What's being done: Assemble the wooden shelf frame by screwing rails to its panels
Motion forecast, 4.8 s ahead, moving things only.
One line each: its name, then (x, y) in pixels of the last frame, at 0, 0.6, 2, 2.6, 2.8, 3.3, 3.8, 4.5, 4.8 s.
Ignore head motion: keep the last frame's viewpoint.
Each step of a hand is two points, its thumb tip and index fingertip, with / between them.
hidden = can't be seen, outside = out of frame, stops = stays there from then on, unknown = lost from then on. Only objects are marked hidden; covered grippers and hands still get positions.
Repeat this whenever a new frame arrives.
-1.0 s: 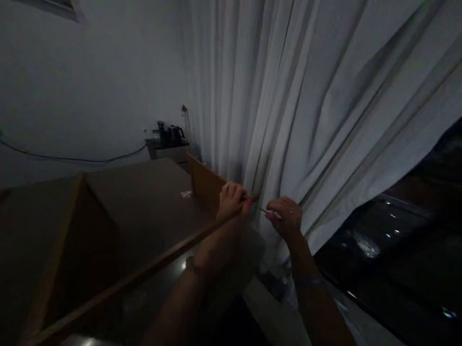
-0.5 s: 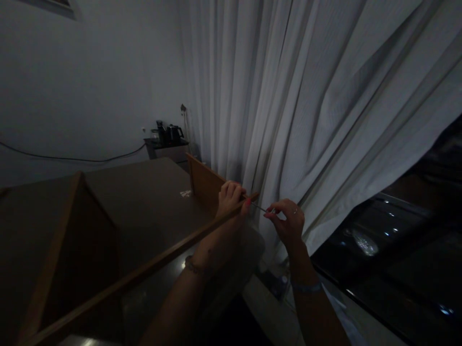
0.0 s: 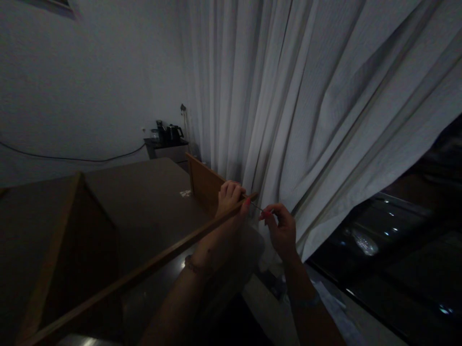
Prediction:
right hand: (264, 210)/(263, 214) (269, 208)/(257, 208) (274, 208)/(259, 219) (273, 208)/(258, 218) (277, 208)/(262, 214) (273, 210)/(256, 218) (273, 210)/(257, 216) (272, 207)/(257, 210) (272, 208)/(257, 209)

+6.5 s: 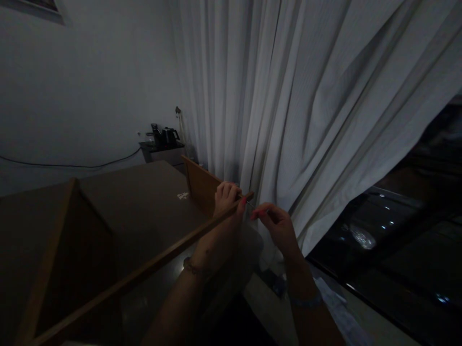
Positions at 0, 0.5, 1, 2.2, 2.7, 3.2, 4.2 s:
small metal hex key: (252, 209) (254, 207) (257, 210) (256, 210) (257, 209) (271, 216) (252, 204)
right hand: (258, 212)/(254, 215) (259, 209)/(250, 204) (259, 214)/(261, 212) (255, 215)/(262, 218) (259, 209)/(262, 214) (261, 209)/(263, 217) (260, 206)/(261, 218)

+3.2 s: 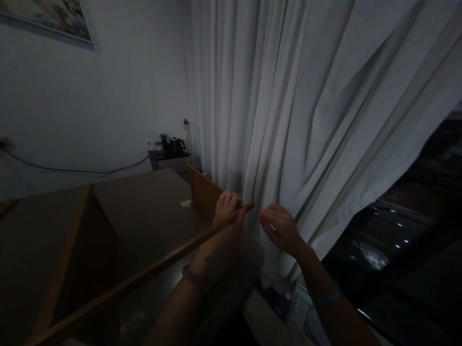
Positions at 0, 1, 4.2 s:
small metal hex key: (271, 226) (252, 213) hidden
right hand: (261, 218)/(263, 227) (260, 215)/(260, 227) (202, 264)/(193, 257)

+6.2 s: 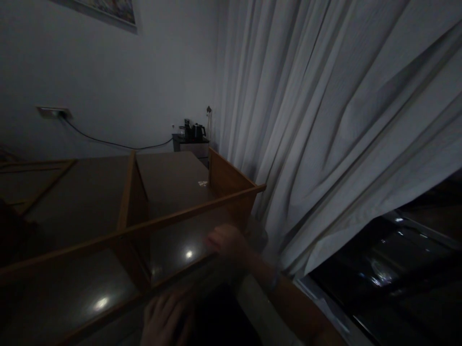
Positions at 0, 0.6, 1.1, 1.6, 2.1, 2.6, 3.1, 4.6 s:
right hand: (205, 240)/(211, 242) (263, 264)/(254, 257) (251, 265)/(242, 264) (259, 264)/(250, 264) (253, 247)/(252, 250) (249, 241)/(249, 243) (246, 242)/(243, 241) (241, 239)/(243, 236)

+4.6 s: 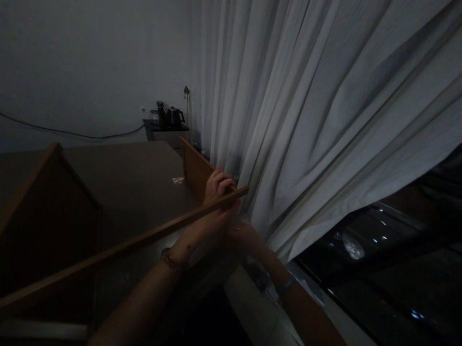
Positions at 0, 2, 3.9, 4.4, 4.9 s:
right hand: (224, 243)/(226, 238) (270, 277)/(257, 266) (259, 235)/(259, 212) (241, 234)/(236, 213) (240, 241)/(236, 242)

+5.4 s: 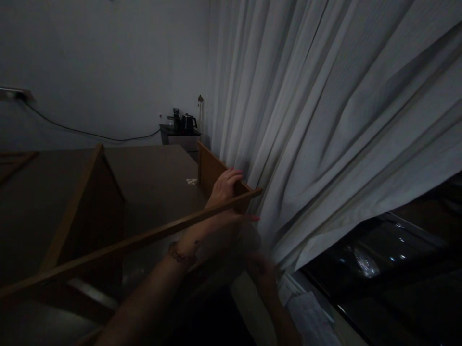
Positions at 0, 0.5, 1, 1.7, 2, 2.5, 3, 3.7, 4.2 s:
left hand: (257, 222)/(244, 177) (251, 206)/(251, 185) (252, 205)/(252, 186) (252, 205)/(252, 186) (252, 205)/(251, 187) (252, 204)/(251, 187) (252, 202)/(254, 189) (252, 202)/(254, 188) (254, 209)/(253, 186)
right hand: (248, 259)/(246, 258) (245, 257)/(242, 257) (246, 255)/(242, 256) (244, 256)/(239, 256) (245, 256)/(241, 252) (243, 256)/(241, 256) (243, 256)/(237, 261) (235, 264)/(234, 255) (240, 260)/(238, 253)

